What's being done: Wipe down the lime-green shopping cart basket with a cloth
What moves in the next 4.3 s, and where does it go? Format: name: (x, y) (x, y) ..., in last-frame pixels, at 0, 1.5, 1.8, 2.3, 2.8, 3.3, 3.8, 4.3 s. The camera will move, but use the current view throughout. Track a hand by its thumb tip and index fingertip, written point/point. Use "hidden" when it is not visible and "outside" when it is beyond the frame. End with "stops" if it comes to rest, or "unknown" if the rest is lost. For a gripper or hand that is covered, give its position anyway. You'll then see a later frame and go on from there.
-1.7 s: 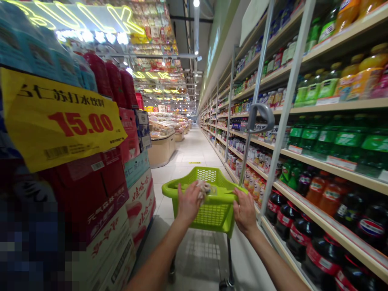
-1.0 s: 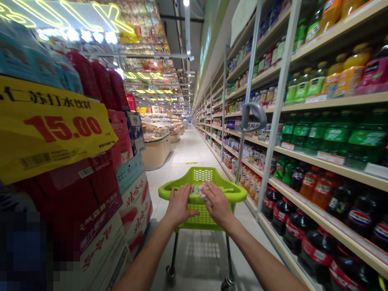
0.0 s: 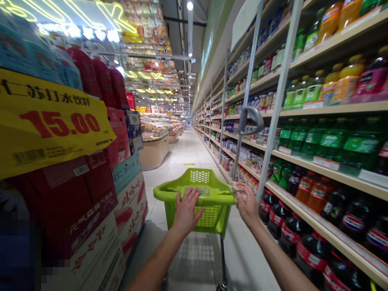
small crumpled whitish cloth: (235, 190) (215, 204) (236, 188) (228, 196) (221, 194) (208, 198) (209, 196) (213, 191)
left hand: (202, 209)/(201, 193) (204, 212)/(207, 195) (204, 212)/(207, 195) (202, 210)/(206, 194) (204, 212)/(207, 195) (206, 213)/(208, 195) (190, 209)/(190, 191) (189, 211)/(192, 193)
right hand: (237, 196)/(236, 189) (216, 210)/(212, 196) (234, 192)/(230, 182) (233, 201)/(227, 193) (218, 204)/(215, 196) (219, 206)/(211, 200) (218, 206)/(209, 199) (219, 201)/(211, 194)

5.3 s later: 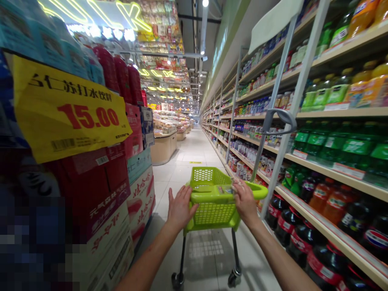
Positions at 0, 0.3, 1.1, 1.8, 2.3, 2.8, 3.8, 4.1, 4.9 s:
lime-green shopping cart: (214, 200) (216, 200) (219, 202) (214, 217) (213, 225) (216, 231) (219, 234) (222, 230) (224, 231)
small crumpled whitish cloth: (235, 186) (210, 193) (242, 186) (257, 207) (284, 212) (248, 218) (226, 223) (245, 231) (210, 223)
left hand: (197, 203)/(196, 190) (201, 202)/(199, 192) (221, 212)/(220, 203) (229, 230)/(224, 204) (232, 243)/(229, 212) (226, 254)/(226, 219) (213, 244)/(213, 216) (249, 239)/(240, 217) (200, 229)/(207, 216)
right hand: (234, 193)/(228, 185) (221, 202)/(212, 194) (245, 195)/(239, 188) (265, 223)/(257, 212) (289, 227)/(279, 213) (261, 230)/(251, 220) (228, 236)/(220, 216) (252, 237)/(245, 216) (256, 232)/(247, 217)

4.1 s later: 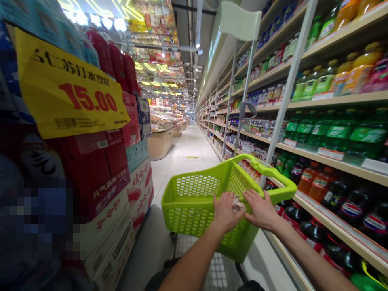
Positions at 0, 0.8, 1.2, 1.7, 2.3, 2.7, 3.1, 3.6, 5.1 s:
small crumpled whitish cloth: (238, 205) (207, 202) (185, 201) (207, 205) (215, 203) (236, 205) (234, 205) (210, 207) (167, 218)
left hand: (242, 211)/(234, 194) (198, 208)/(204, 196) (179, 208)/(186, 196) (195, 211)/(203, 198) (204, 210)/(211, 197) (224, 211)/(230, 198) (224, 210)/(229, 197) (197, 212)/(205, 199) (151, 236)/(155, 231)
right hand: (245, 210)/(239, 194) (248, 205)/(241, 193) (246, 208)/(240, 198) (246, 208)/(241, 198) (266, 202)/(262, 193) (271, 202)/(267, 191) (274, 201)/(270, 191) (241, 205)/(237, 198) (167, 227)/(165, 224)

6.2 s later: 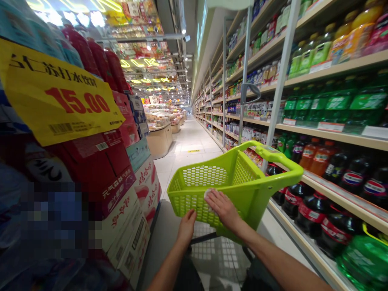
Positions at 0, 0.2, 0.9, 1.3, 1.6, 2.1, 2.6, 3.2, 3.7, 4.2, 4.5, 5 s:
small crumpled whitish cloth: (208, 196) (214, 205) (226, 210) (230, 209) (233, 194) (255, 189) (273, 188) (266, 202) (272, 177) (247, 186) (234, 199) (206, 192)
left hand: (197, 212)/(196, 211) (202, 212)/(202, 210) (228, 214)/(229, 211) (233, 214)/(240, 218) (226, 207)/(229, 206) (230, 213)/(228, 207) (236, 214)/(233, 205) (220, 204)/(217, 188) (217, 206)/(213, 189) (214, 209)/(212, 191) (207, 217)/(205, 198) (193, 221)/(192, 202)
right hand: (214, 209)/(206, 204) (218, 215)/(213, 213) (232, 218)/(224, 213) (231, 227)/(227, 209) (240, 203)/(231, 195) (263, 206)/(252, 198) (282, 206)/(270, 196) (283, 207)/(270, 198) (278, 191)/(269, 181) (256, 198)/(245, 190) (241, 209)/(230, 202) (213, 206)/(204, 201)

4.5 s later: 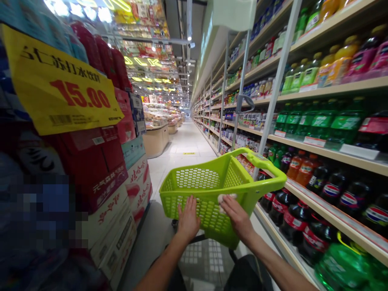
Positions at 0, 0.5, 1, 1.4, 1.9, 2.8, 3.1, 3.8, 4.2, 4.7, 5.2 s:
lime-green shopping cart: (213, 195) (213, 195) (216, 195) (215, 192) (211, 193) (212, 191) (213, 189) stops
small crumpled whitish cloth: (223, 201) (197, 193) (181, 204) (181, 185) (231, 182) (236, 180) (220, 190) (216, 186) (223, 187) (211, 189) (203, 191)
left hand: (196, 218)/(196, 199) (182, 221)/(182, 202) (170, 222)/(171, 205) (170, 212)/(172, 196) (191, 207)/(194, 189) (204, 206)/(205, 187) (237, 187)/(235, 175) (209, 186)/(210, 179) (222, 190)/(223, 182) (201, 194)/(207, 185) (194, 197)/(200, 187)
right hand: (229, 211)/(218, 204) (202, 208)/(194, 202) (181, 214)/(175, 209) (182, 194)/(177, 189) (236, 191)/(225, 184) (241, 187)/(234, 181) (243, 188)/(239, 174) (241, 179)/(237, 175) (234, 181)/(230, 176) (225, 186)/(223, 183) (223, 189)/(220, 183)

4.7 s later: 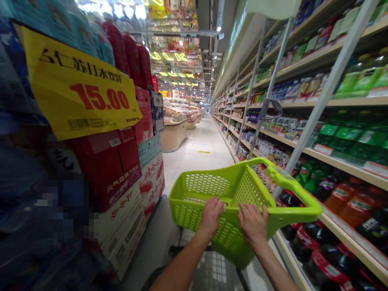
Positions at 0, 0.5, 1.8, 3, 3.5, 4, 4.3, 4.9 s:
small crumpled whitish cloth: (223, 207) (214, 207) (191, 201) (224, 208) (219, 208) (216, 206) (197, 203) (207, 207)
left hand: (211, 210)/(219, 201) (203, 212)/(211, 201) (187, 207)/(194, 197) (213, 211)/(221, 204) (208, 213)/(218, 205) (205, 211)/(214, 204) (192, 209)/(199, 200) (198, 210)/(207, 203)
right hand: (241, 210)/(239, 204) (238, 213)/(236, 203) (240, 214)/(238, 203) (242, 217)/(239, 203) (239, 219)/(236, 204) stops

